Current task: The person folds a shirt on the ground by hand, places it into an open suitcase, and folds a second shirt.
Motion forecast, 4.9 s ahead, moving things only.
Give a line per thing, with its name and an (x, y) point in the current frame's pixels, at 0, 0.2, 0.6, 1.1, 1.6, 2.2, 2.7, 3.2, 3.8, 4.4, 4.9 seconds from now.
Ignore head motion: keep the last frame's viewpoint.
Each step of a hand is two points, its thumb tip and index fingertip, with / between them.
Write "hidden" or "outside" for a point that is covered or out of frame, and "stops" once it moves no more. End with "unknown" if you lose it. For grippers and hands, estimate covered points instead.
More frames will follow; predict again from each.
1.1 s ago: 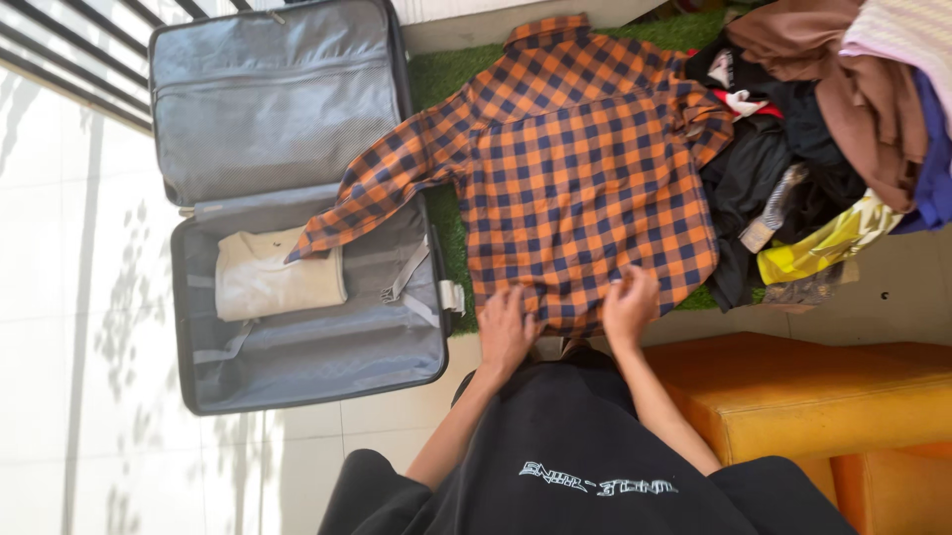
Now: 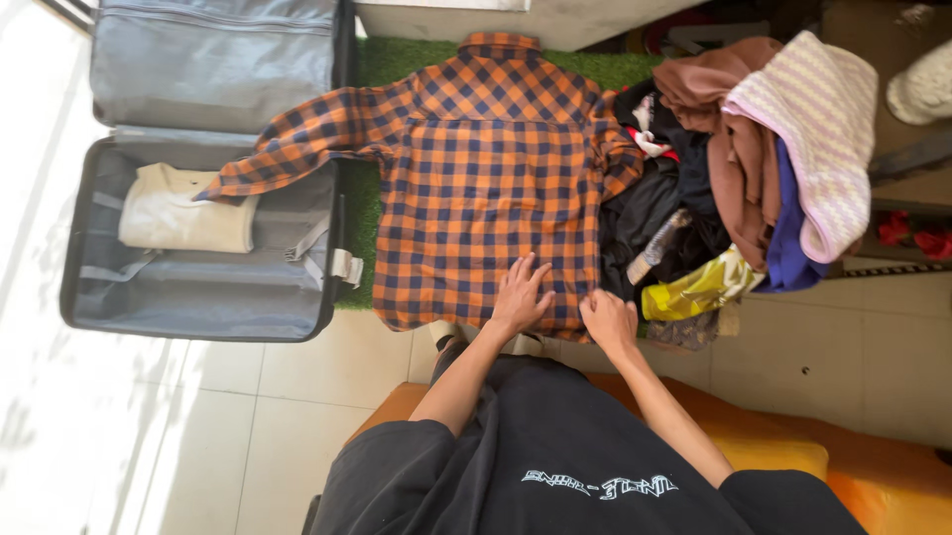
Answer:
orange and navy plaid shirt: (491, 193) (493, 189) (503, 189) (445, 144) (487, 153) (527, 174) (526, 189) (527, 179) (529, 173) stops
left hand: (554, 294)/(549, 263) (506, 277)/(504, 258) (265, 184)/(278, 198) (371, 151)/(350, 102) (407, 273)/(393, 251) (523, 280)/(505, 254) (455, 103)/(449, 100) (449, 68)/(435, 77) (464, 104)/(464, 75) (464, 111)/(461, 82) (461, 140)/(451, 112)
right hand: (587, 301)/(593, 305) (527, 276)/(533, 265) (452, 227)/(457, 221) (323, 102)/(334, 94) outside (646, 47)/(646, 43) (510, 116)/(516, 105) (485, 83)/(497, 85) (470, 104)/(474, 84) (453, 177)/(466, 149) (449, 192)/(460, 167)

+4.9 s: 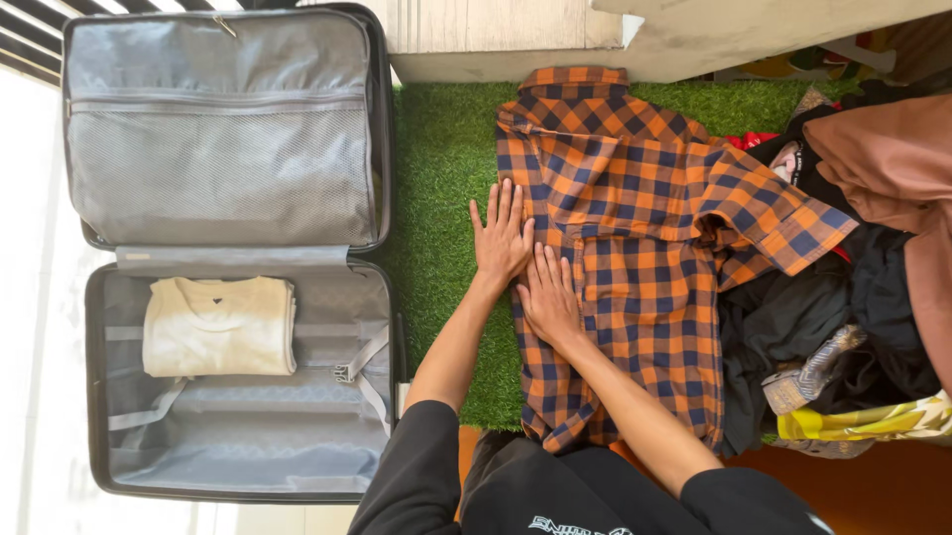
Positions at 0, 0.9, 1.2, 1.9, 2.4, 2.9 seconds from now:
orange and navy plaid shirt: (622, 256) (616, 248) (610, 238) (619, 254) (600, 241) (619, 260)
left hand: (529, 217)/(514, 183) (505, 108)/(492, 95) (510, 119)/(493, 88) (531, 203)/(525, 170) (534, 396)/(504, 377) (536, 421)/(515, 399)
right hand: (521, 285)/(532, 253) (505, 197)/(508, 163) (511, 166)/(519, 135) (525, 345)/(535, 311) (566, 374)/(578, 361) (579, 381)/(583, 370)

